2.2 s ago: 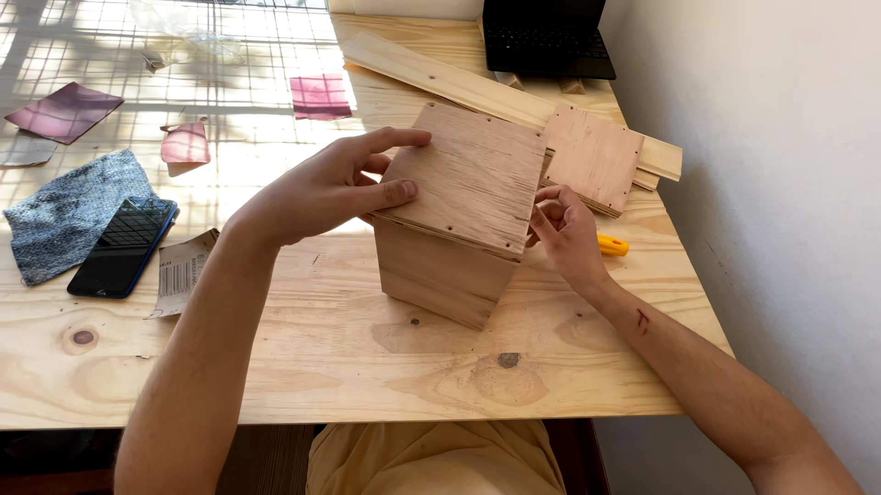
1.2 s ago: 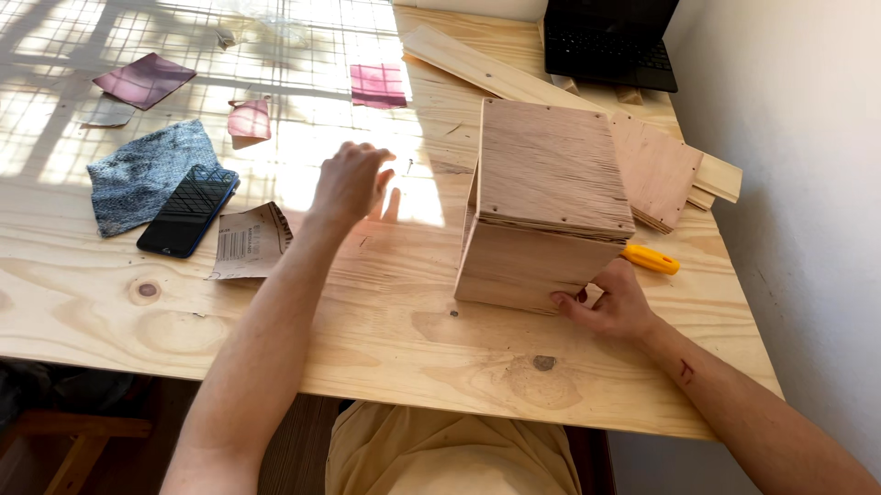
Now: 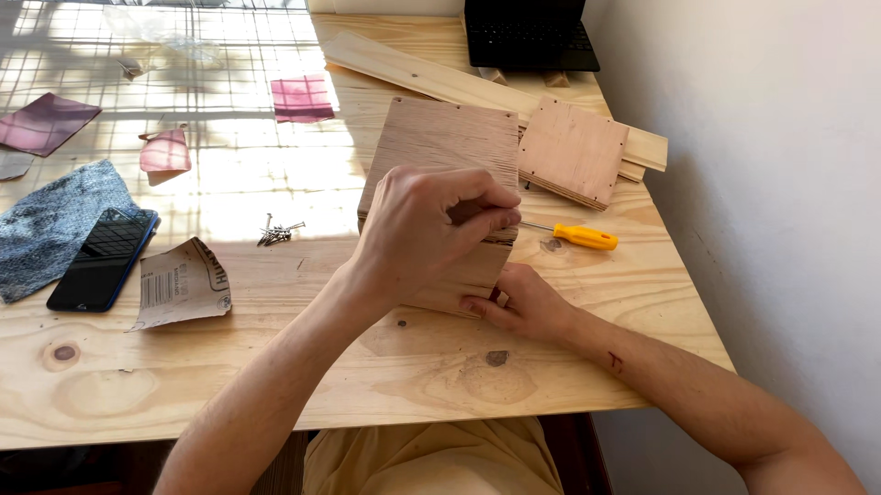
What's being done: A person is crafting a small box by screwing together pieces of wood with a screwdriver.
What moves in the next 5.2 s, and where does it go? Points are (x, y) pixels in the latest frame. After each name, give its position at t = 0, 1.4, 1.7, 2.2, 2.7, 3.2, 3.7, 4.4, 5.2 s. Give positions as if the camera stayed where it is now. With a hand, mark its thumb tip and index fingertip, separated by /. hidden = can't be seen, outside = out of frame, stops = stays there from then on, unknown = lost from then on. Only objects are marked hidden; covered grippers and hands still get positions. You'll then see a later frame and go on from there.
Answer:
plywood box: (443, 193) (428, 219) stops
yellow screwdriver: (578, 235) (593, 39) (585, 49) (581, 56) (611, 77) (583, 66) (591, 72) (557, 71) (593, 79)
left hand: (509, 207)/(513, 207) (511, 233)/(485, 206) (511, 231)/(484, 205) (505, 229)/(489, 207) (298, 191)/(304, 186) (281, 229)/(287, 234) (444, 212)/(449, 194) (446, 211)/(442, 209) (442, 219)/(452, 202)
right hand: (465, 303)/(478, 305) outside outside (612, 10)/outside (658, 25)/outside (634, 7)/outside (629, 10)/outside (601, 12)/outside (613, 16)/outside

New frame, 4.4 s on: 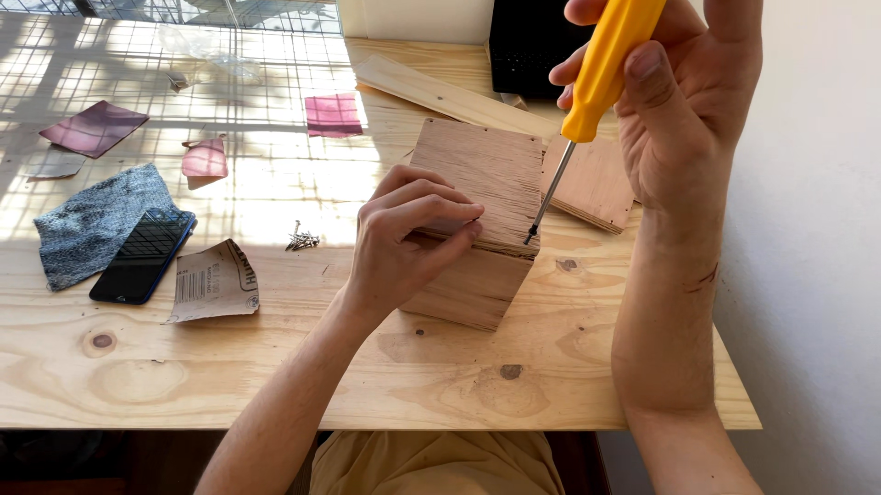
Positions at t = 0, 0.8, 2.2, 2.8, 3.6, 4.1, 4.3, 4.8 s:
yellow screwdriver: (596, 94) (629, 102) (608, 99) (609, 108) (612, 98) (619, 109) (614, 100) (605, 103)
left hand: (480, 218)/(477, 215) (476, 225)/(487, 209) (313, 238)/(325, 241) (404, 210)/(400, 196) (375, 263)/(383, 265) (345, 226)/(348, 215) (374, 188)/(399, 179) (408, 207)/(416, 215)
right hand: (638, 44)/outside (648, 47)/outside (625, 58)/outside (625, 66)/outside (618, 76)/outside (629, 84)/outside (624, 75)/outside (629, 73)/outside

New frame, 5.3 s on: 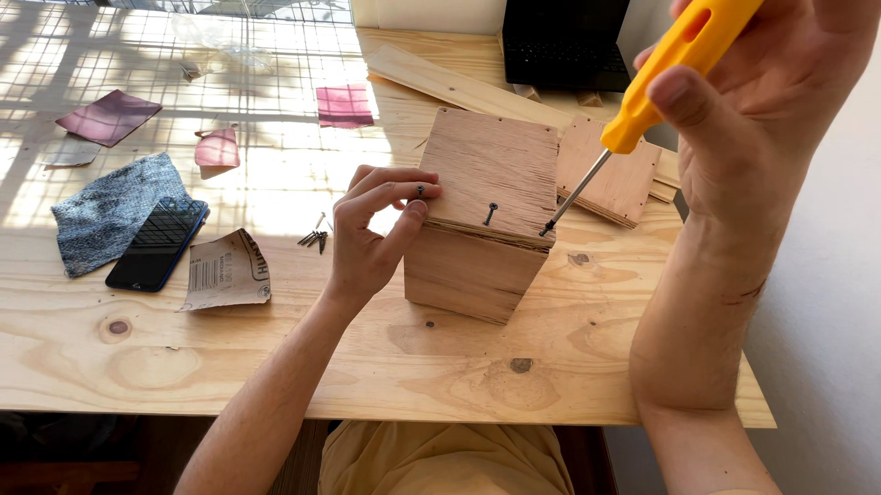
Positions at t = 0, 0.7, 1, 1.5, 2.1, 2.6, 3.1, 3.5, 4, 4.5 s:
yellow screwdriver: (650, 99) (625, 93) (641, 78) (648, 82) (646, 85) (603, 89) (576, 86) (564, 79) (552, 83) (550, 108)
left hand: (419, 202)/(437, 196) (436, 214)/(438, 199) (447, 224)/(434, 195) (438, 219)/(424, 195) (442, 221)/(423, 201) (444, 223)/(430, 198) (445, 224)/(431, 199) (445, 225)/(431, 201) (409, 219)/(430, 202) (410, 218)/(430, 203)
right hand: (668, 71)/outside (664, 65)/outside (681, 28)/outside (706, 14)/outside (695, 17)/outside (655, 25)/outside (616, 19)/outside (595, 11)/outside (578, 31)/outside (570, 83)/outside

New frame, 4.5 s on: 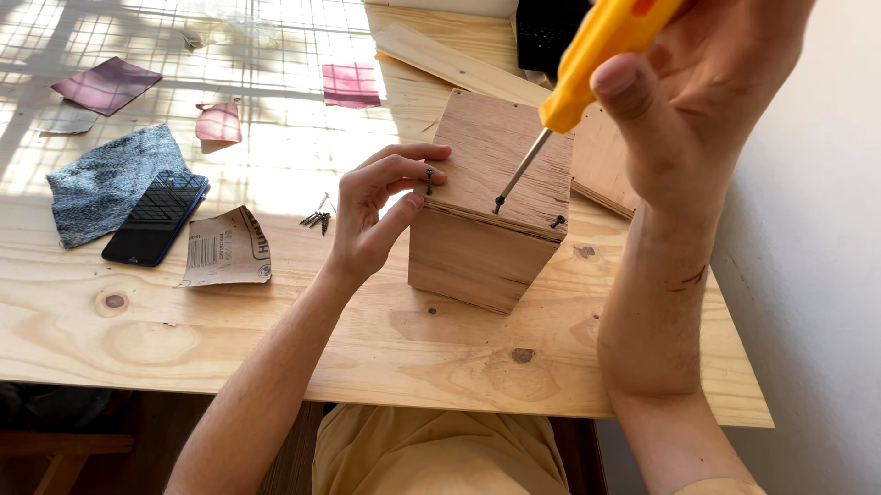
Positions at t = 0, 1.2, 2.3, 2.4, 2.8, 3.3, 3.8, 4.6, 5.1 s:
plywood box: (490, 201) (490, 201) (490, 201) (490, 201) (490, 201) (490, 201) (488, 199) (507, 202) (510, 205)
yellow screwdriver: (581, 80) (575, 67) (571, 68) (560, 67) (572, 71) (567, 75) (556, 70) (601, 72) (609, 75)
left hand: (418, 198)/(439, 182) (418, 200)/(439, 182) (419, 200)/(441, 184) (419, 200)/(441, 184) (419, 199)/(441, 185) (421, 200)/(442, 184) (441, 227)/(450, 177) (499, 246)/(472, 188) (473, 230)/(475, 187)
right hand: (605, 52)/outside (591, 31)/outside (610, 28)/outside (600, 33)/outside (567, 29)/outside (531, 62)/outside (545, 67)/outside (634, 53)/outside (603, 77)/outside

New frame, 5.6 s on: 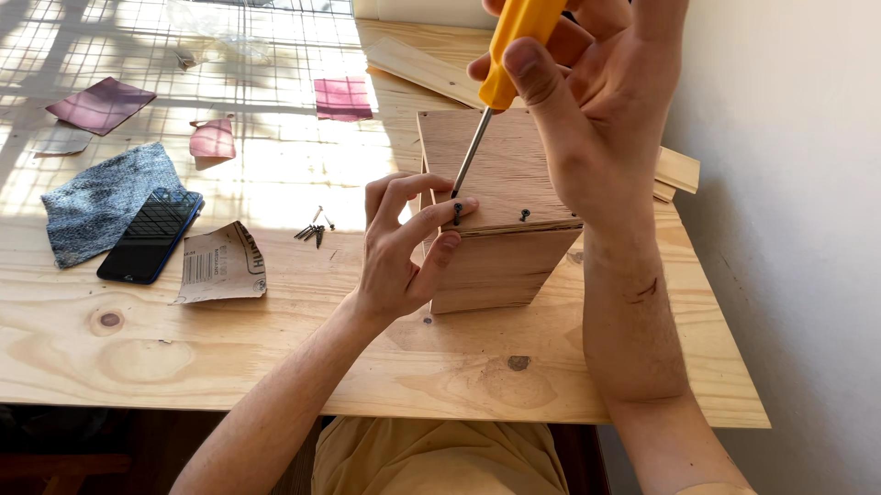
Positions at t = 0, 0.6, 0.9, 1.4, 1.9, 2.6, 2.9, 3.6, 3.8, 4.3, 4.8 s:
yellow screwdriver: (509, 66) (522, 69) (535, 71) (503, 72) (499, 60) (480, 68) (479, 66) (495, 68) (482, 66) (484, 73) (492, 71)
left hand: (450, 226)/(472, 205) (451, 225)/(473, 205) (456, 229)/(474, 207) (534, 136)/outside (504, 170)/(520, 135) (479, 242)/(477, 175) stops
right hand: (516, 35)/outside (480, 69)/outside (479, 65)/outside (578, 31)/outside (519, 17)/outside (493, 27)/outside (500, 26)/outside (476, 24)/outside (512, 11)/outside (512, 19)/outside (476, 35)/outside

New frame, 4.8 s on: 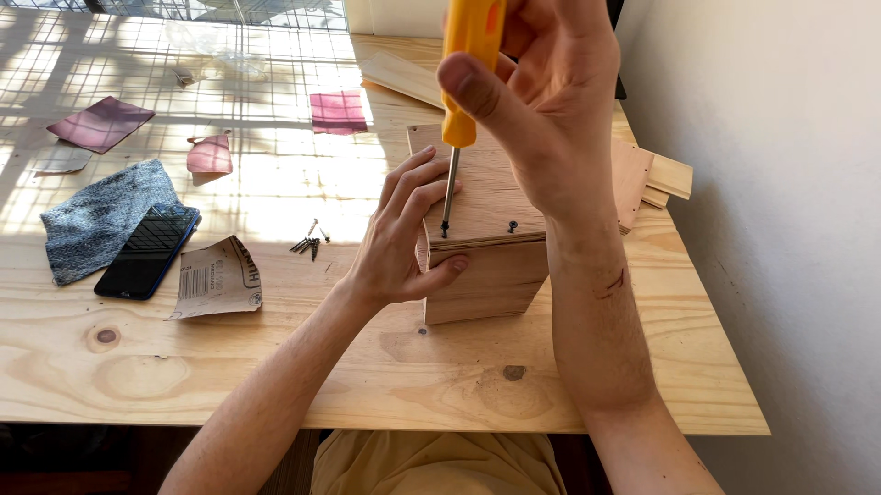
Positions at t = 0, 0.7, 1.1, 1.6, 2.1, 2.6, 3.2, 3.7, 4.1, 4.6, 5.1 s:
yellow screwdriver: (465, 91) (456, 91) (443, 87) (457, 94) (474, 96) (463, 93) (452, 102) (465, 105) (484, 98) (464, 105) (464, 104)
right hand: (448, 57)/outside (464, 52)/outside (455, 52)/outside (480, 44)/outside (491, 48)/outside (481, 49)/outside (450, 78)/outside (476, 68)/outside (475, 92)/outside (478, 94)/(482, 8) (470, 85)/(489, 1)

